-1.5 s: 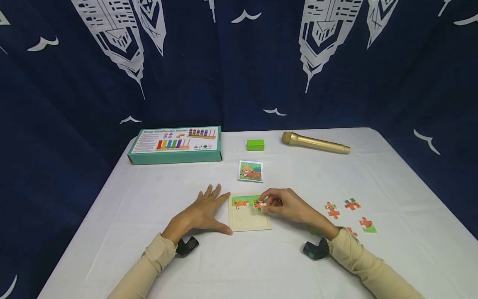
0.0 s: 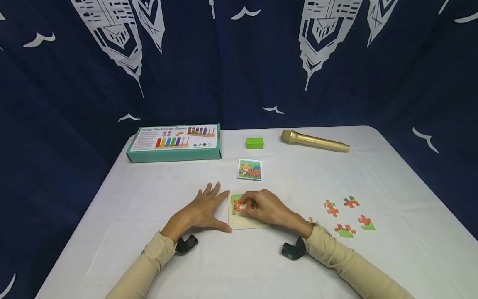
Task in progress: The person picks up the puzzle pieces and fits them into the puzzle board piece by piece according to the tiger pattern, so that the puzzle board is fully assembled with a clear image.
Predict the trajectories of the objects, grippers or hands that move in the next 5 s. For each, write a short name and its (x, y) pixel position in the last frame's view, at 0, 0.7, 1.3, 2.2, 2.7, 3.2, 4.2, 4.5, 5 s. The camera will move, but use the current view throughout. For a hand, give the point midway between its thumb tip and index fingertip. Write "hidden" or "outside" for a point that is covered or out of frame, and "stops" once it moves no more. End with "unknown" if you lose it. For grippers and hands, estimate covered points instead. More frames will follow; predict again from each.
orange puzzle piece with tiger eye: (331, 208) (331, 208) (331, 208) (331, 208) (331, 208) (331, 208) (332, 205) (328, 202) (313, 199)
right hand: (246, 209) (244, 210) (245, 212) (282, 200) (326, 194) (335, 205) (336, 201) (331, 197) (319, 194)

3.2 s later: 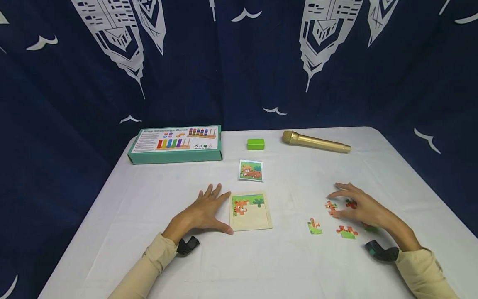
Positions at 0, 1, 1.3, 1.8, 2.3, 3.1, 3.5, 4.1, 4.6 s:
orange puzzle piece with tiger eye: (332, 208) (333, 206) (330, 203) (314, 200) (292, 201) (268, 202) (256, 206) (250, 211) (249, 211)
right hand: (336, 207) (338, 202) (332, 198) (321, 195) (301, 197) (278, 199) (265, 203) (259, 207) (258, 207)

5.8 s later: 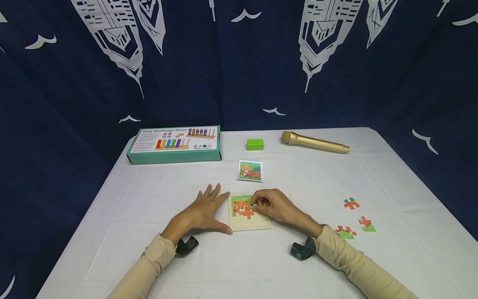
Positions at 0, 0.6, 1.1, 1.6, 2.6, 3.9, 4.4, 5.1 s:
puzzle piece with tiger back and teal leaves: (351, 203) (351, 203) (351, 203) (351, 203) (351, 203) (357, 193) (346, 188) (313, 188)
right hand: (257, 208) (255, 210) (257, 210) (278, 200) (351, 196) (358, 193) (346, 188) (319, 188)

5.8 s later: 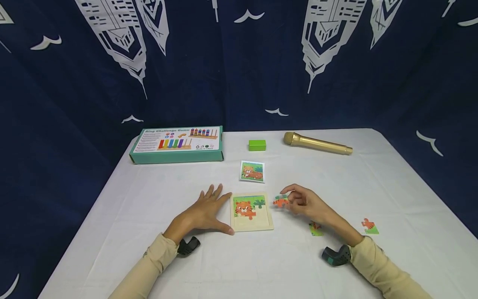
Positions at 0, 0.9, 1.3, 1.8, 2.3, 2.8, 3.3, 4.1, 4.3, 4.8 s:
puzzle piece with tiger back and teal leaves: (282, 201) (263, 207) (260, 209) stops
right hand: (289, 200) (271, 206) (269, 208) (269, 211) (269, 211) (269, 212) (267, 213) (267, 213) (270, 212) (301, 215)

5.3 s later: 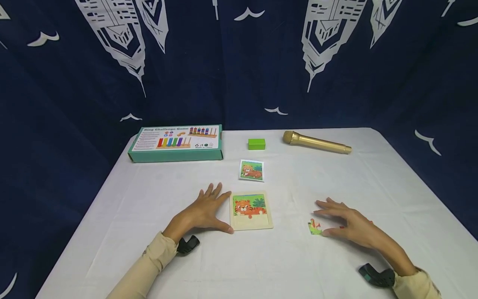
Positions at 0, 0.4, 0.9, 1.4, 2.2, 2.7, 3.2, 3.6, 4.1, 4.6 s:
green corner puzzle piece with tiger paw: (315, 227) (315, 226) (313, 224) (311, 221) (298, 211) (278, 209) (262, 211) (248, 216) (241, 218) (240, 219)
right hand: (322, 224) (322, 227) (322, 228) (320, 223) (306, 210) (287, 209) (270, 212) (256, 216) (248, 219) (247, 221)

